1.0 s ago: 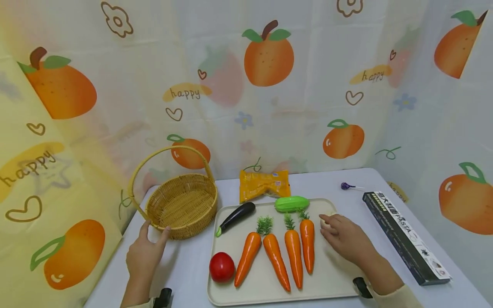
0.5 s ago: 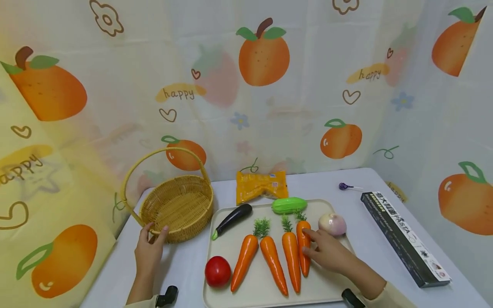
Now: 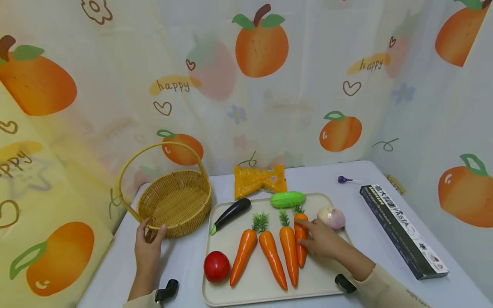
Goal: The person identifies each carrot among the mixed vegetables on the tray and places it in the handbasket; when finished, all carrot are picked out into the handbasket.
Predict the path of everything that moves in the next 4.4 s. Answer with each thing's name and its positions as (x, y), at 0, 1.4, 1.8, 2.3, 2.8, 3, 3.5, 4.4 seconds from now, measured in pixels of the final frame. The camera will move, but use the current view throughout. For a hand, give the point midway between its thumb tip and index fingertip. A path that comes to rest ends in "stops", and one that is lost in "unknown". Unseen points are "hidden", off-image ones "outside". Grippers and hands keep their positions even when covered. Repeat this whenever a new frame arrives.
orange toy carrot: (301, 236) (281, 222) (260, 214) (224, 204) (188, 197) (179, 195) (171, 201) (170, 212)
right hand: (292, 231) (280, 212) (258, 203) (221, 195) (185, 191) (177, 188) (170, 198) (170, 212)

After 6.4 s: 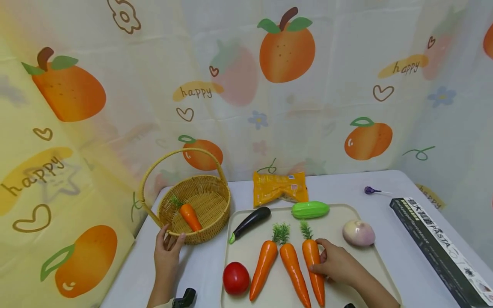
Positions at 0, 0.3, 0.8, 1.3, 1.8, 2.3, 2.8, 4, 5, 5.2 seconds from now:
orange toy carrot: (313, 269) (310, 259) (288, 242) (256, 233) (236, 221) (222, 210) (210, 198) (200, 207) (200, 212) (200, 212)
right hand: (307, 254) (304, 245) (281, 230) (249, 221) (229, 213) (215, 204) (204, 194) (199, 203) (228, 194) (242, 201)

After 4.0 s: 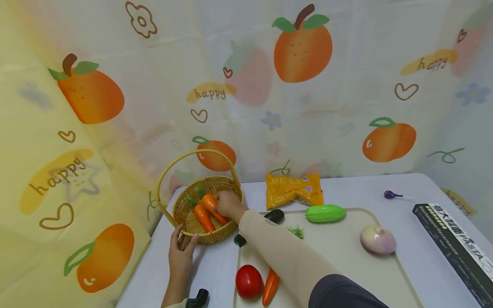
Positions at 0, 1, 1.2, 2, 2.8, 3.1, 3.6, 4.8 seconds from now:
orange toy carrot: (310, 282) (310, 282) (310, 282) (310, 282) (310, 277) (310, 278) (300, 269) (250, 229)
right hand: (212, 204) (241, 196) (255, 203) (301, 239) (300, 261) (301, 262) (289, 252) (241, 218)

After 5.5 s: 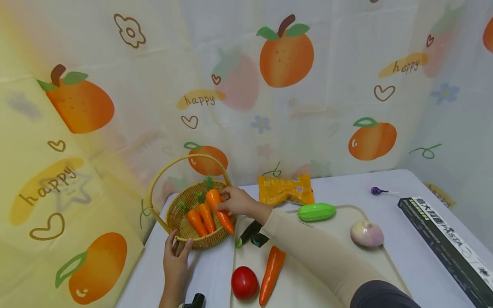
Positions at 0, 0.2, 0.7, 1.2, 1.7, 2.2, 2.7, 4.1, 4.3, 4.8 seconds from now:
orange toy carrot: (219, 210) (214, 201) (212, 201) (213, 204) (216, 211) stops
orange toy carrot: (272, 273) (272, 273) (272, 273) (272, 273) (272, 273) (272, 273) (272, 273) (277, 273) (278, 272) (270, 254)
right hand: (213, 200) (208, 193) (207, 191) (209, 195) (210, 198) (219, 198) (256, 213) (264, 254) (266, 253) (259, 237)

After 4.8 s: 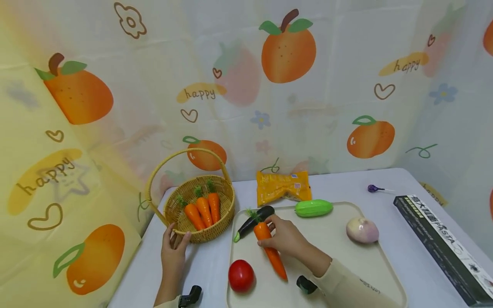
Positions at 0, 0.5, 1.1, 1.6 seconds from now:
orange toy carrot: (270, 248) (247, 222) (224, 196) (217, 189)
right hand: (257, 232) (235, 209) (216, 185) (210, 177)

